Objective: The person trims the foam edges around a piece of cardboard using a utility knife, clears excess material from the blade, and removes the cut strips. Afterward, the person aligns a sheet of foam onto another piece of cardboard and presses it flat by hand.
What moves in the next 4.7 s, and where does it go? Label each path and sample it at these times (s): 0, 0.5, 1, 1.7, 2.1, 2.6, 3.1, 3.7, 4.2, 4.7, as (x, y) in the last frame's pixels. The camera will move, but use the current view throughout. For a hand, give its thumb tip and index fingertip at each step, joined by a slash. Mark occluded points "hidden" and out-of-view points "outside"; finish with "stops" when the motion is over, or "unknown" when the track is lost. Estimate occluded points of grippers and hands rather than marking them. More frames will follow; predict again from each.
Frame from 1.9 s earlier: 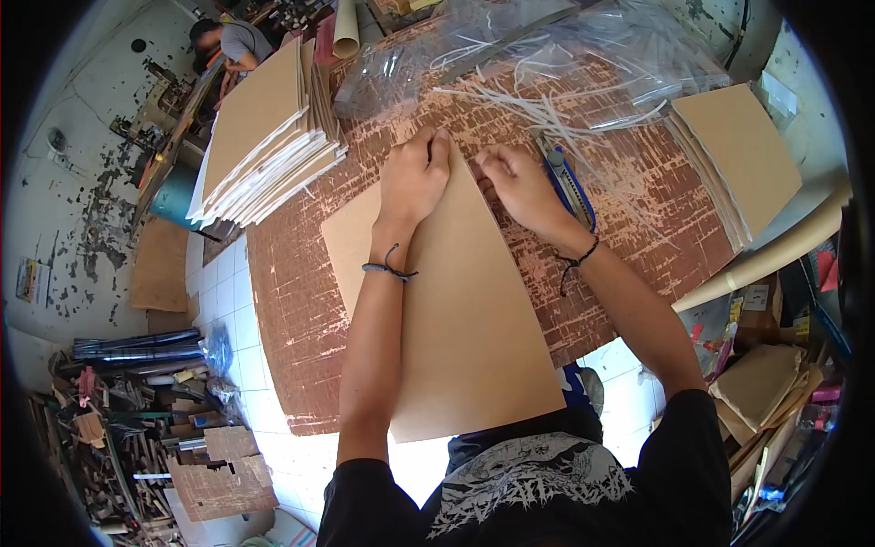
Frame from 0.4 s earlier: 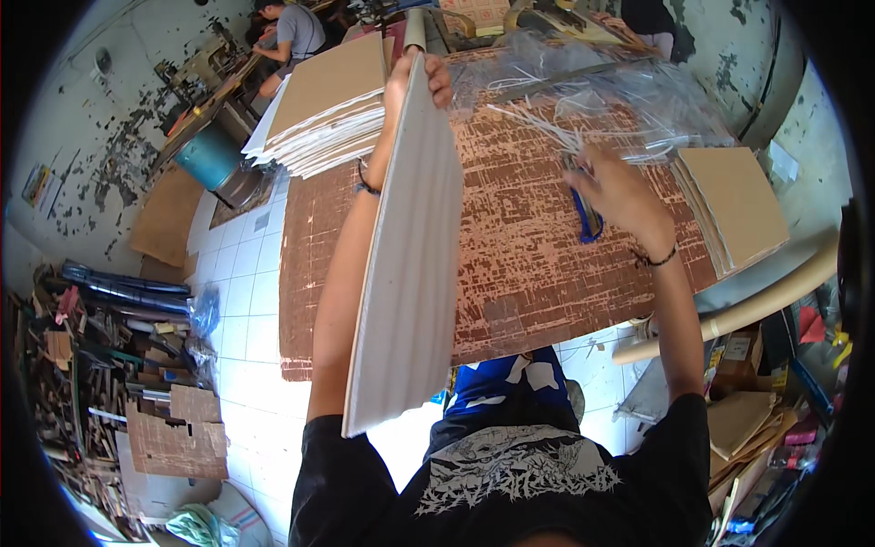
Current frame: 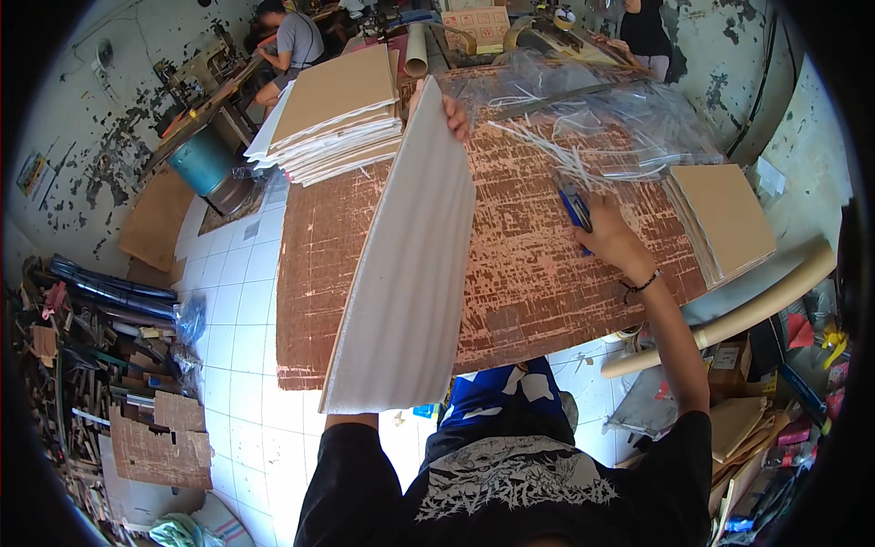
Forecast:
foam-backed cardboard sheet: (407, 260) (428, 273) (457, 278) (481, 278) (473, 278) (492, 275) (491, 275) (492, 273) (484, 275) (475, 278)
blue utility knife: (576, 211) (585, 140) (566, 133) (542, 101) (526, 141) (538, 146) (534, 145) (541, 150) (537, 114) (588, 196)
left hand: (420, 81)/(445, 110) (469, 108)/(481, 122) (465, 103)/(478, 116) (466, 104)/(492, 123) (456, 104)/(484, 125) (459, 105)/(495, 126) (459, 106)/(490, 128) (465, 100)/(490, 123) (462, 101)/(486, 127) (460, 84)/(483, 113)
right hand: (579, 222)/(591, 193) (599, 156)/(588, 112) (558, 154)/(553, 103) (540, 106)/(524, 83) (528, 147)/(498, 114) (540, 151)/(511, 121) (536, 140)/(510, 111) (548, 155)/(520, 121) (541, 120)/(520, 91) (588, 202)/(588, 175)

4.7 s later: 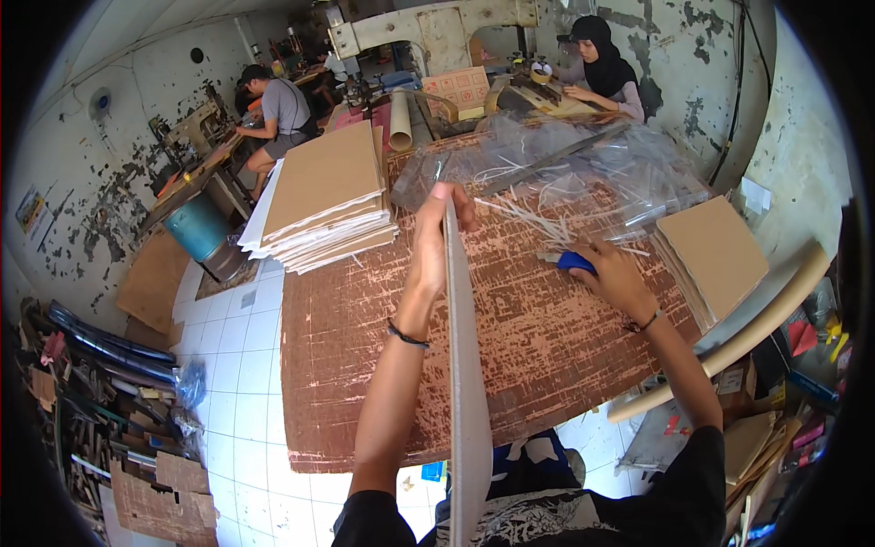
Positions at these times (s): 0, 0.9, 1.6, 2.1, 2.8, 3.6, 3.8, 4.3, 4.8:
foam-backed cardboard sheet: (468, 369) (415, 335) (449, 345) (441, 340) (441, 353) stops
blue utility knife: (574, 263) (584, 263) (585, 261) (597, 256) (599, 254) (605, 248) (626, 227) (571, 260) (521, 243)
left hand: (437, 183)/(462, 206) (319, 161)/(341, 176) (547, 306)/(553, 275) (463, 298)/(446, 257) (508, 397)/(518, 342) (508, 315)/(483, 276) (513, 313)/(488, 276) stops
right hand: (575, 271)/(573, 244) (587, 269)/(589, 248) (585, 268)/(588, 247) (595, 261)/(598, 242) (595, 259)/(601, 239) (605, 251)/(610, 235) (624, 234)/(625, 214) (576, 232)/(556, 216) (537, 238)/(533, 226)

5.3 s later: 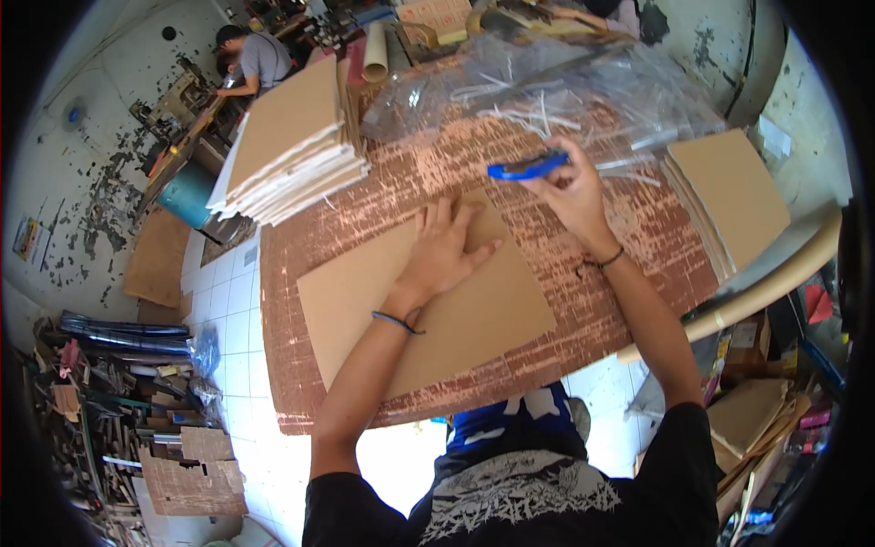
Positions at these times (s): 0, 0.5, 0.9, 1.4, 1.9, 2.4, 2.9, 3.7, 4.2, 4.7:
blue utility knife: (530, 165) (513, 169) (529, 185) (539, 160) (560, 156) (542, 149) (550, 154) stops
left hand: (496, 246)/(475, 209) (446, 186)/(449, 164) (547, 166)/(551, 167) (550, 153)/(540, 144) (567, 163)/(556, 150) (553, 156)/(542, 143) (559, 160)/(548, 148) stops
right hand: (523, 179)/(543, 141) (509, 197)/(525, 154) (546, 164)/(548, 153) (550, 144)/(562, 147) (577, 134)/(564, 158) (561, 141)/(558, 147) (565, 139)/(558, 154) (568, 139)/(563, 136) (567, 139)/(562, 135) (560, 150)/(566, 153)

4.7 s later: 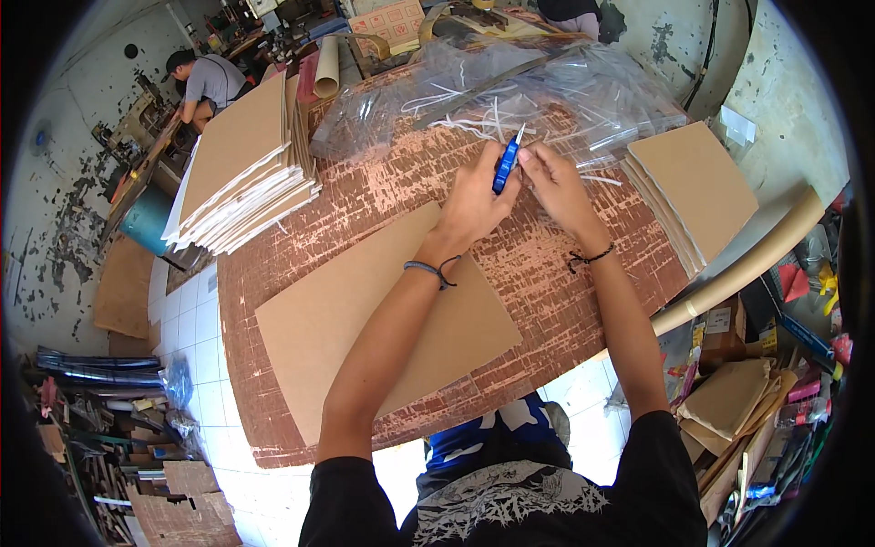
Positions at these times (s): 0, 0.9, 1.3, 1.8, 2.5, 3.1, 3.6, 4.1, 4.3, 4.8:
blue utility knife: (506, 165) (504, 167) (514, 170) (516, 170) (491, 191) (501, 201) (499, 203) (501, 204) (501, 207) (507, 201)
left hand: (515, 176)/(505, 158) (517, 173)/(501, 161) (522, 176)/(508, 164) (524, 179)/(510, 161) (502, 177)/(507, 155) (504, 162)/(511, 164) (503, 155)/(514, 177) (500, 155)/(513, 181) (499, 159)/(510, 168) (511, 164)/(504, 172)
right hand: (518, 161)/(524, 163) (522, 162)/(529, 150) (528, 156)/(529, 166) (533, 148)/(522, 174) (506, 170)/(523, 169) (515, 171)/(528, 170) (514, 171)/(525, 170) (512, 172)/(521, 170) (510, 168)/(518, 172) (518, 162)/(512, 171)

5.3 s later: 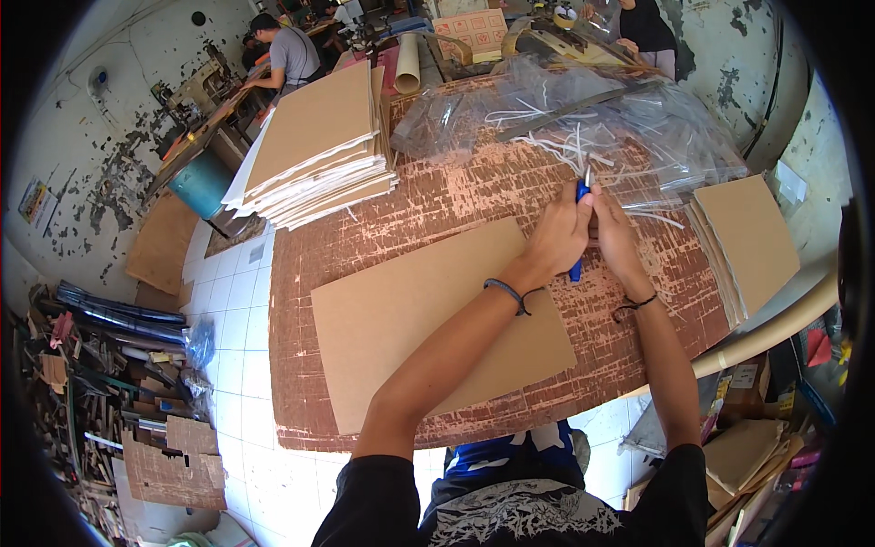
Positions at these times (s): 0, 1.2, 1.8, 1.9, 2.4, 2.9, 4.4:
blue utility knife: (581, 226) (571, 230) (572, 232) (572, 231) (580, 208) (574, 188) (607, 224)
left hand: (588, 191)/(581, 193) (570, 182)/(582, 206) (571, 184)/(577, 202) (574, 184)/(579, 204) (553, 170)/(565, 172) (521, 137)/(534, 145) (598, 172)/(609, 127)
right hand: (591, 187)/(575, 195) (583, 200)/(592, 202) (581, 194)/(587, 203) (580, 192)/(586, 196) (568, 199)/(593, 188) (566, 206)/(584, 179) (584, 245)/(584, 221)

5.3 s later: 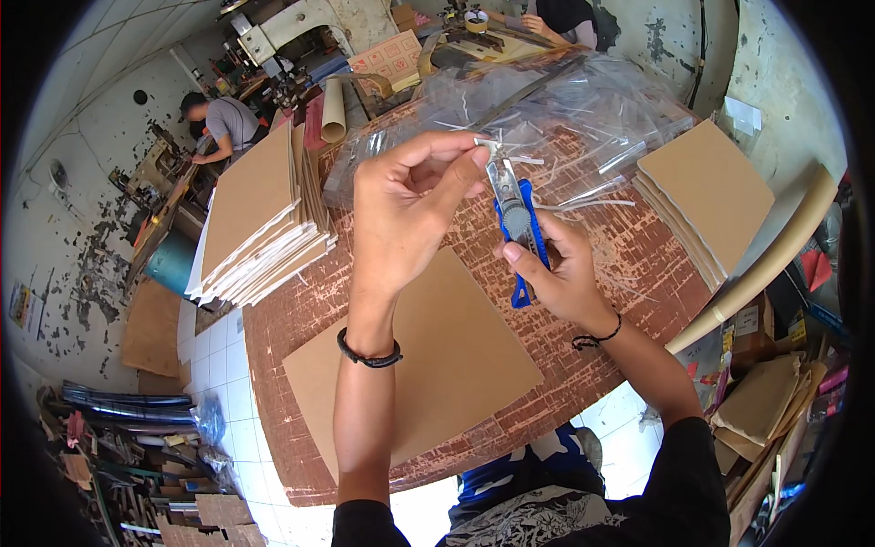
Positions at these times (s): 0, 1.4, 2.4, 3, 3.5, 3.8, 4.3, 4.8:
left hand: (479, 159)/(480, 141) (483, 164)/(489, 155) (468, 177)/(484, 155) (463, 182)/(469, 161) (462, 182)/(465, 170) (465, 182)/(468, 169) (460, 182)/(464, 171) (451, 184)/(467, 167)
right hand: (503, 249)/(506, 232) (526, 234)/(502, 212) (528, 245)/(504, 226) (525, 248)/(504, 234) (524, 250)/(503, 230) (526, 253)/(494, 223) stops

